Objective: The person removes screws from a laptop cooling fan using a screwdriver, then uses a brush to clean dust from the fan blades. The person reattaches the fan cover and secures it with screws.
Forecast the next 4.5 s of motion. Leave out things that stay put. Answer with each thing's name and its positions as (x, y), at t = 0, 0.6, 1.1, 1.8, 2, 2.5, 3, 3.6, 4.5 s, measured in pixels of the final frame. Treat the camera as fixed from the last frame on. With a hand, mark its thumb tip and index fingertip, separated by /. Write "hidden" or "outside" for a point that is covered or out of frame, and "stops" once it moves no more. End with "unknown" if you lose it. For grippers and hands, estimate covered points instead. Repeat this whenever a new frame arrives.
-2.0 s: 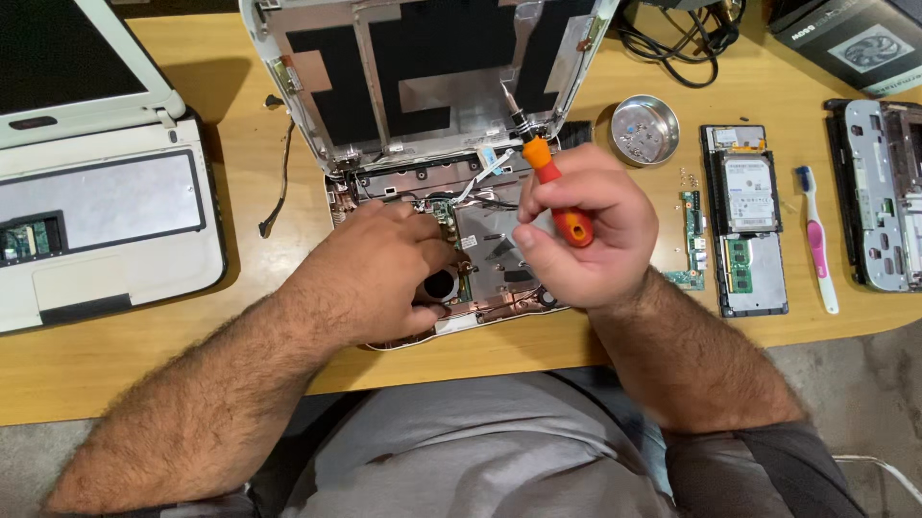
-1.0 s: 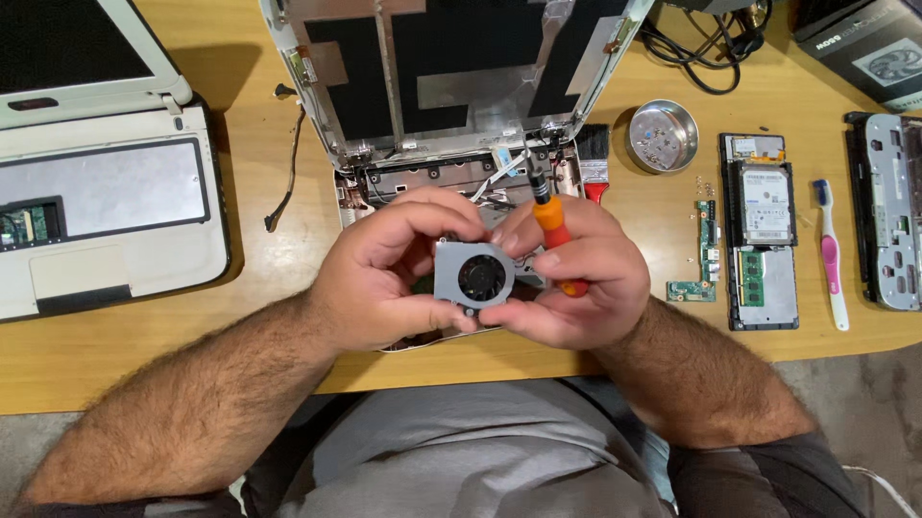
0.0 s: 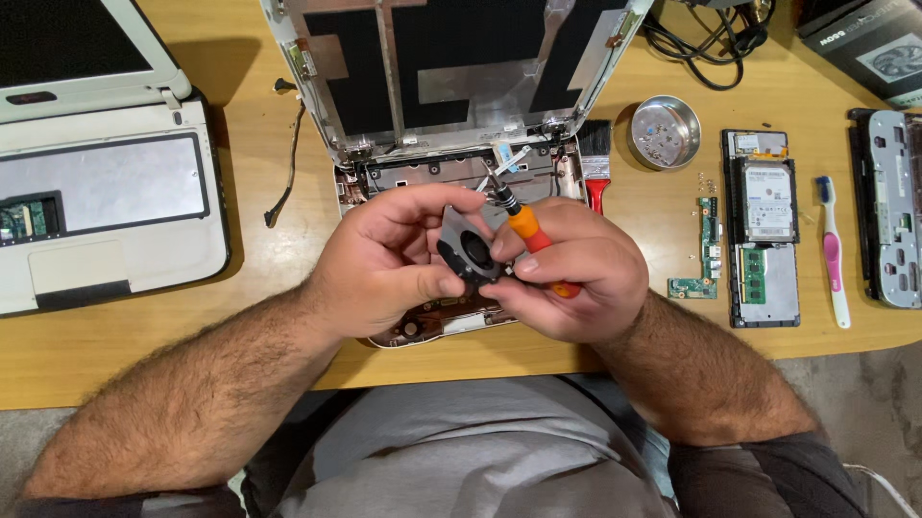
small silver and black cooling fan: (471, 249) (474, 244) (486, 257) (501, 284) (499, 285) (498, 284) stops
red and orange screwdriver: (534, 236) (583, 273) (571, 264) (562, 282) (560, 281) (564, 281) (565, 279) (569, 299) (565, 287)
left hand: (464, 288)/(477, 200) (443, 253)/(487, 177) (478, 289)/(506, 208) (486, 311)/(516, 247) (484, 314)/(516, 246) (481, 312)/(516, 244) (474, 305)/(511, 237) (484, 315)/(508, 242) (485, 315)/(503, 241)
right hand: (485, 293)/(528, 266) (614, 347)/(586, 281) (599, 303)/(617, 263) (580, 322)/(654, 278) (587, 322)/(654, 283) (587, 316)/(655, 285) (600, 315)/(644, 306) (556, 310)/(621, 331) (636, 326)/(551, 282)

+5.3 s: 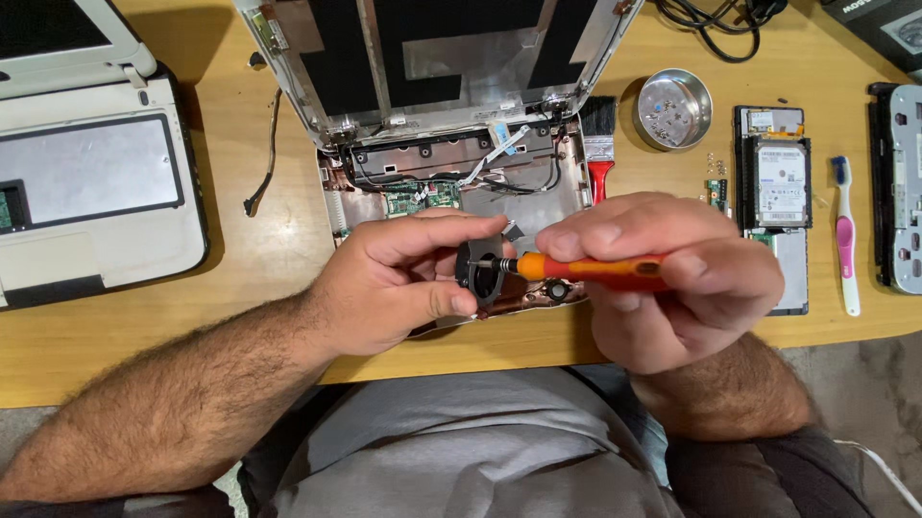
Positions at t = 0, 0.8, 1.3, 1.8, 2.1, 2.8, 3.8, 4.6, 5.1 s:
small silver and black cooling fan: (483, 270) (482, 266) (480, 263) (478, 261) (480, 262) (480, 255) (469, 248) (407, 153) (414, 157)
red and orange screwdriver: (566, 269) (566, 269) (563, 265) (567, 257) (565, 249) (631, 223) (538, 245) hidden hidden
left hand: (478, 306)/(497, 225) (473, 301)/(489, 219) (473, 299)/(489, 218) (474, 296)/(488, 214) (473, 295)/(492, 214) (484, 289)/(493, 209) (487, 293)/(480, 210) (428, 188)/(405, 114) (434, 191)/(414, 119)
right hand: (626, 275)/(672, 266) (630, 268)/(658, 275) (622, 312)/(663, 284) (618, 294)/(655, 282) (641, 281)/(670, 245) (656, 226)/(691, 237) (488, 246)/(493, 246) (512, 219)/(515, 215) (511, 206)/(512, 197)

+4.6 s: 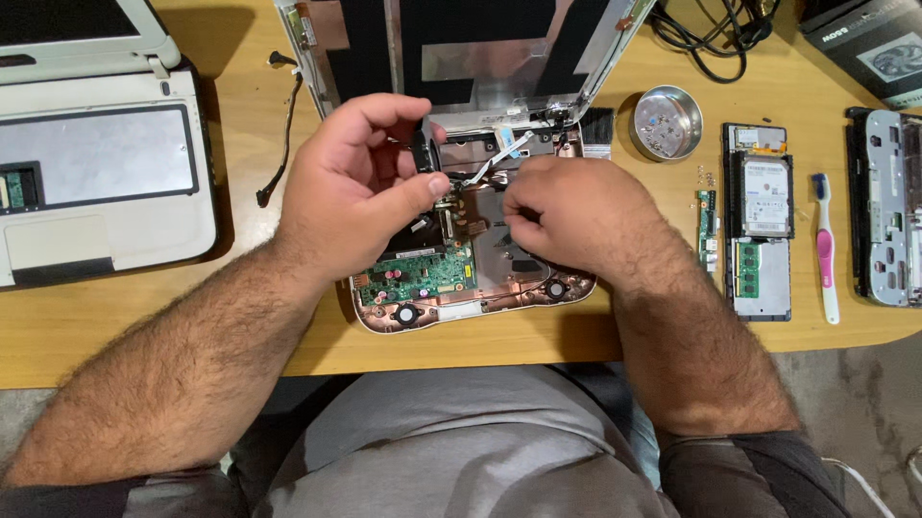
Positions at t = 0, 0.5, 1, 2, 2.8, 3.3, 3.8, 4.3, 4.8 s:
small silver and black cooling fan: (425, 148) (431, 153) (434, 158) (471, 206) (475, 216) (475, 219) stops
red and orange screwdriver: hidden hidden hidden (582, 252) (565, 250) (563, 255) (564, 250) (561, 254) (569, 243)
left hand: (443, 183)/(425, 111) (448, 186)/(434, 117) (452, 192)/(438, 124) (468, 249)/(469, 162) (469, 257)/(478, 176) (469, 259)/(481, 178) (471, 267)/(491, 189) (471, 260)/(484, 181) (472, 261)/(484, 183)
right hand: (517, 219)/(520, 216) (516, 207)/(516, 199) (520, 230)/(532, 230) (601, 281)/(649, 258) (599, 280)/(642, 253) (606, 285)/(619, 265) (594, 269)/(649, 225) (588, 292)/(627, 252) (643, 267)/(639, 229)

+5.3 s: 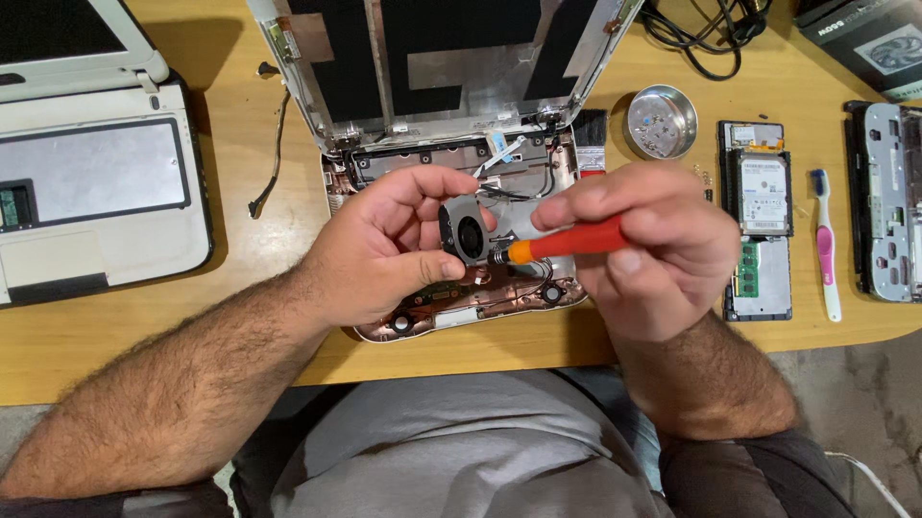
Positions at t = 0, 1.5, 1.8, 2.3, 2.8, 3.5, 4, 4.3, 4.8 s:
small silver and black cooling fan: (467, 232) (463, 223) (462, 223) (465, 224) (461, 215) (463, 220) (462, 224) (436, 186) (446, 192)
red and orange screwdriver: (552, 245) (553, 232) (553, 230) (566, 219) (543, 233) (519, 247) (535, 237) (531, 216) (546, 206)
left hand: (466, 270)/(473, 188) (461, 261)/(467, 180) (461, 259)/(468, 181) (464, 259)/(471, 180) (464, 257)/(460, 172) (466, 259)/(466, 180) (458, 249)/(463, 185) (444, 213)/(437, 148) (451, 223)/(451, 145)
right hand: (624, 248)/(635, 220) (624, 230)/(637, 204) (609, 228)/(661, 188) (618, 232)/(656, 207) (475, 245)/(481, 246) (481, 252)/(488, 255) (502, 246)/(510, 244) (516, 226)/(532, 227) (520, 219)/(532, 217)

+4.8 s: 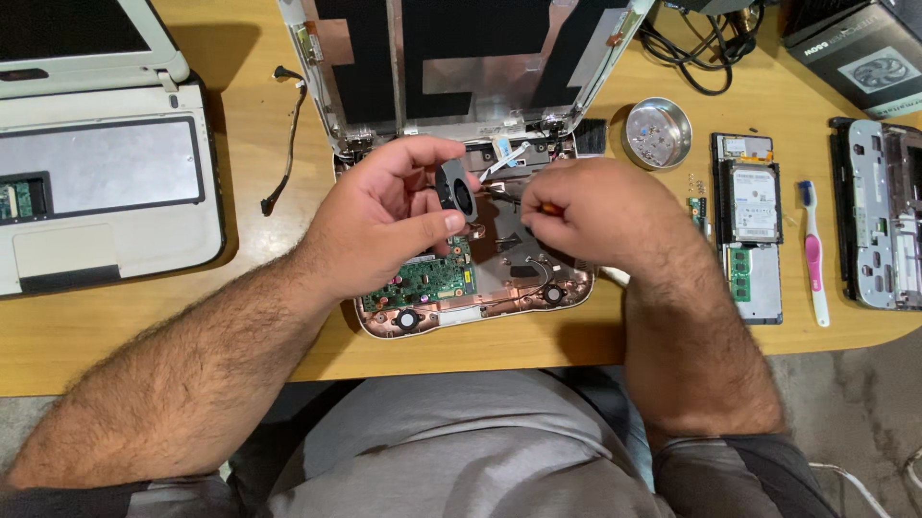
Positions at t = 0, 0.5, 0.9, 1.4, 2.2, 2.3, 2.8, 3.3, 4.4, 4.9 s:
small silver and black cooling fan: (458, 191) (456, 188) (457, 192) (460, 200) (471, 220) (470, 221) (469, 221) (468, 223) (467, 226) (465, 236)
red and orange screwdriver: (550, 209) (555, 197) (559, 187) (565, 173) (560, 254) (566, 252) (566, 250) (554, 256) (575, 245) (578, 251)
left hand: (462, 221)/(464, 147) (461, 220)/(459, 147) (461, 222)/(462, 150) (464, 245)/(475, 162) (468, 262)/(494, 183) (466, 263)/(491, 184) (470, 268)/(488, 183) (470, 268)/(486, 185) (472, 275)/(480, 190) (474, 289)/(470, 202)
right hand: (526, 220)/(537, 219) (542, 218)/(551, 221) (540, 233)/(535, 236) (547, 185)/(529, 166) (572, 282)/(608, 258) (583, 281)/(615, 256) (581, 270)/(617, 253) (549, 303)/(571, 263) (606, 267)/(635, 238) (601, 270)/(642, 239)

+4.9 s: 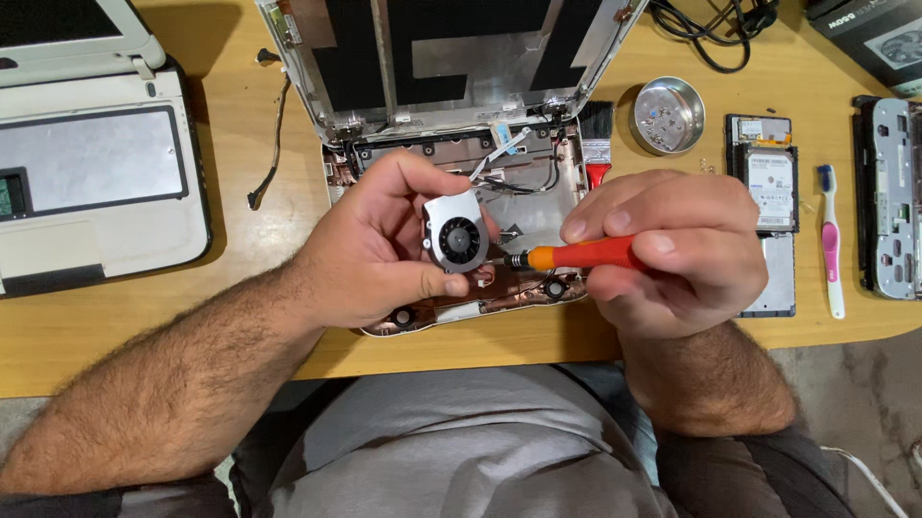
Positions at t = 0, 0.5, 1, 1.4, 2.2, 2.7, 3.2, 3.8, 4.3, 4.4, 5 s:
small silver and black cooling fan: (457, 235) (451, 248) (448, 260) (453, 265) (452, 265) (453, 263) (451, 262) (447, 261) stops
red and orange screwdriver: (576, 255) (571, 258) (578, 275) (574, 282) (574, 289) (570, 285) (571, 280) (572, 274) (574, 264) (575, 262) (574, 249)
left hand: (467, 291)/(462, 198) (475, 291)/(430, 206) (465, 301)/(423, 219) (472, 303)/(431, 228) (473, 305)/(431, 227) (472, 301)/(424, 233) (467, 301)/(422, 230) (471, 313)/(417, 228) stops
right hand: (601, 275)/(647, 244) (567, 305)/(622, 252) (551, 283)/(671, 286) (555, 285)/(657, 310) (547, 284)/(654, 326) (545, 310)/(616, 333) (614, 300)/(608, 289) (624, 302)/(711, 270) (651, 271)/(655, 263) (671, 294)/(667, 269) (669, 256)/(694, 221)

